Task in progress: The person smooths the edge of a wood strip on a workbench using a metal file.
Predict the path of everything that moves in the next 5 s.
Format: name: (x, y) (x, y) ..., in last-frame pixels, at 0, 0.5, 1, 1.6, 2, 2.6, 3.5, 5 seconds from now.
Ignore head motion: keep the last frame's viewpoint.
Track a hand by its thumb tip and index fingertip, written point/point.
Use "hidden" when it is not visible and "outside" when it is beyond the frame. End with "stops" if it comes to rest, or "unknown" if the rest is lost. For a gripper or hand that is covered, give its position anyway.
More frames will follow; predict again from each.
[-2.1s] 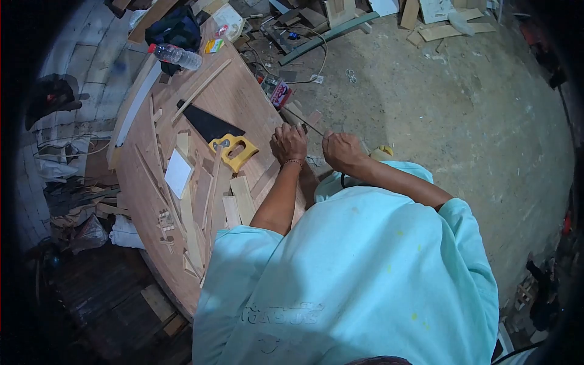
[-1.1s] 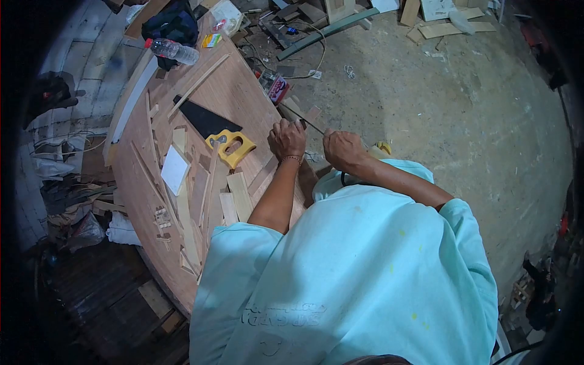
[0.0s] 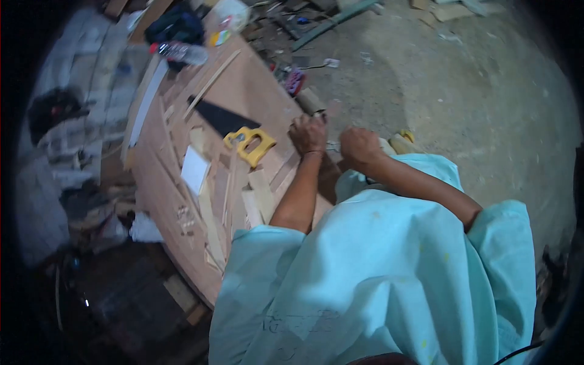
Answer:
thin dark metal file: hidden (322, 112) (326, 108) (328, 108) (324, 112) (322, 112) (310, 106) (318, 111)
right hand: (346, 147)/(349, 147) (346, 135)/(348, 132) (346, 129)/(350, 129) (350, 130)/(353, 130) (348, 136)/(352, 136) (346, 138)/(349, 137) (339, 126)/(341, 125) (352, 133)/(355, 133)

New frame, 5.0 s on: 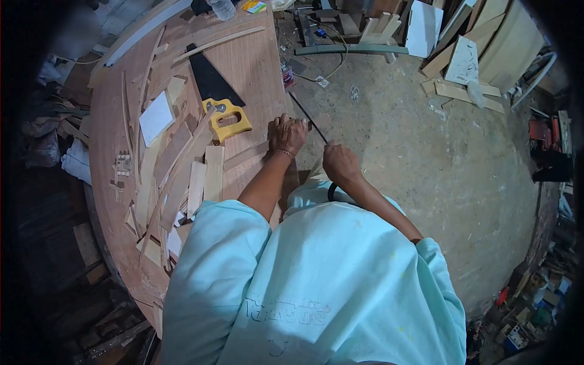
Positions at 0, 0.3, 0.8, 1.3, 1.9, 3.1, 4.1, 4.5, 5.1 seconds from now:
right hand: (330, 152)/(332, 153) (319, 143)/(321, 142) (327, 147)/(330, 149) (327, 147)/(329, 149) (324, 137)/(326, 146) (323, 143)/(326, 145) (319, 139)/(321, 141) (325, 142)/(325, 147) (328, 145)/(331, 149)

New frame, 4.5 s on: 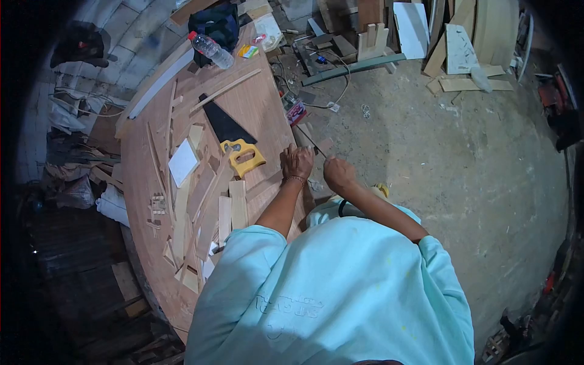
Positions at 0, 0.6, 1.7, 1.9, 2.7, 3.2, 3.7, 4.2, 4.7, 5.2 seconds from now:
thin dark metal file: (312, 142) (316, 145) (295, 117) (296, 115) (302, 123) (291, 138) (287, 139) (283, 146) (281, 150) (284, 151)
thin wood strip: (278, 175) (280, 177) (277, 161) (277, 160) (275, 169) (268, 180) (272, 184) stops
left hand: (310, 147)/(304, 154) (310, 146)/(303, 153) (306, 140)/(310, 144) (308, 139)/(311, 146) (296, 149)/(292, 149) (293, 156)/(290, 151) (286, 164)/(282, 160) stops
right hand: (329, 162)/(332, 167) (332, 164)/(337, 167) (335, 154)/(339, 154) (336, 153)/(340, 153) (332, 156)/(339, 158) (323, 166)/(330, 166) (317, 165)/(325, 164) (314, 170)/(321, 169) (314, 173)/(321, 171) (316, 176)/(322, 174)

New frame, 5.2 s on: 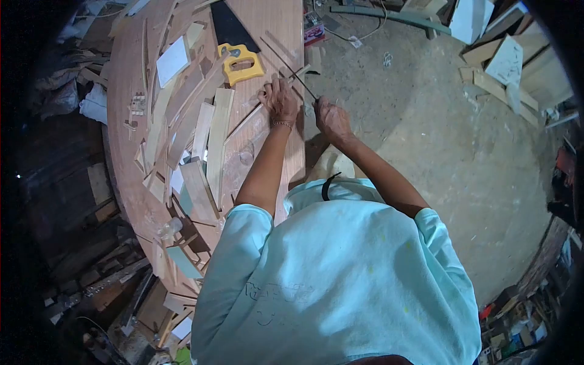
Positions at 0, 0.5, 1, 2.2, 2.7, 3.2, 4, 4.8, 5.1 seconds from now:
thin dark metal file: (289, 69) (289, 71) (288, 72) (283, 58) (277, 57) (276, 58) (290, 71) (278, 56) (276, 56)
right hand: (316, 106)/(323, 107) (316, 109)/(321, 110) (315, 107)/(321, 108) (318, 99)/(321, 100) (307, 91)/(311, 93) (307, 92)/(311, 94) (319, 108)/(324, 110) (304, 91)/(312, 91) (305, 92)/(310, 91)

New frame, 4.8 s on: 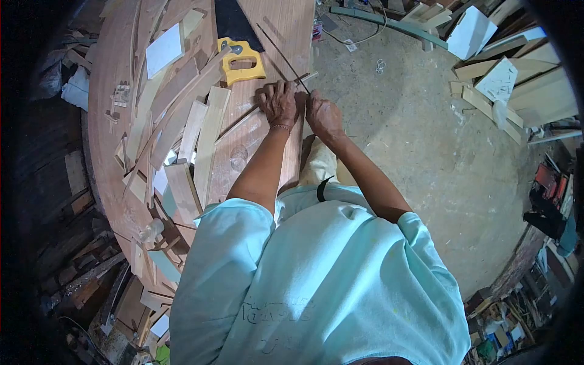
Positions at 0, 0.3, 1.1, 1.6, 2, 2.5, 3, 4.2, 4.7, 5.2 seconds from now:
thin dark metal file: (285, 59) (283, 60) (283, 59) (286, 64) (295, 77) (294, 78) (293, 74) (278, 52) (277, 56) (280, 57)
right hand: (309, 101)/(315, 101) (309, 102)/(313, 100) (308, 102)/(313, 101) (311, 106)/(315, 107) (318, 119)/(326, 119) (318, 119)/(323, 123) (319, 118)/(325, 118) (306, 93)/(313, 95) (302, 96)/(312, 98) (303, 97)/(311, 98)

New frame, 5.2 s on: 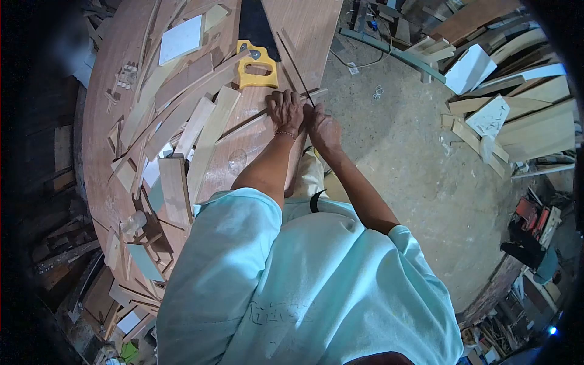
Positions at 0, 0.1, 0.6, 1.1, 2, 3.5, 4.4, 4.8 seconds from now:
thin dark metal file: (297, 70) (300, 78) (307, 88) (299, 69) (295, 66) (305, 86) (299, 64) (296, 63)
right hand: (311, 112)/(318, 115) (315, 122)/(322, 124) (322, 134)/(327, 137) (318, 112)/(324, 116) (308, 108)/(318, 109) (320, 131)/(325, 133) (316, 107)/(323, 110) (309, 107)/(319, 109)

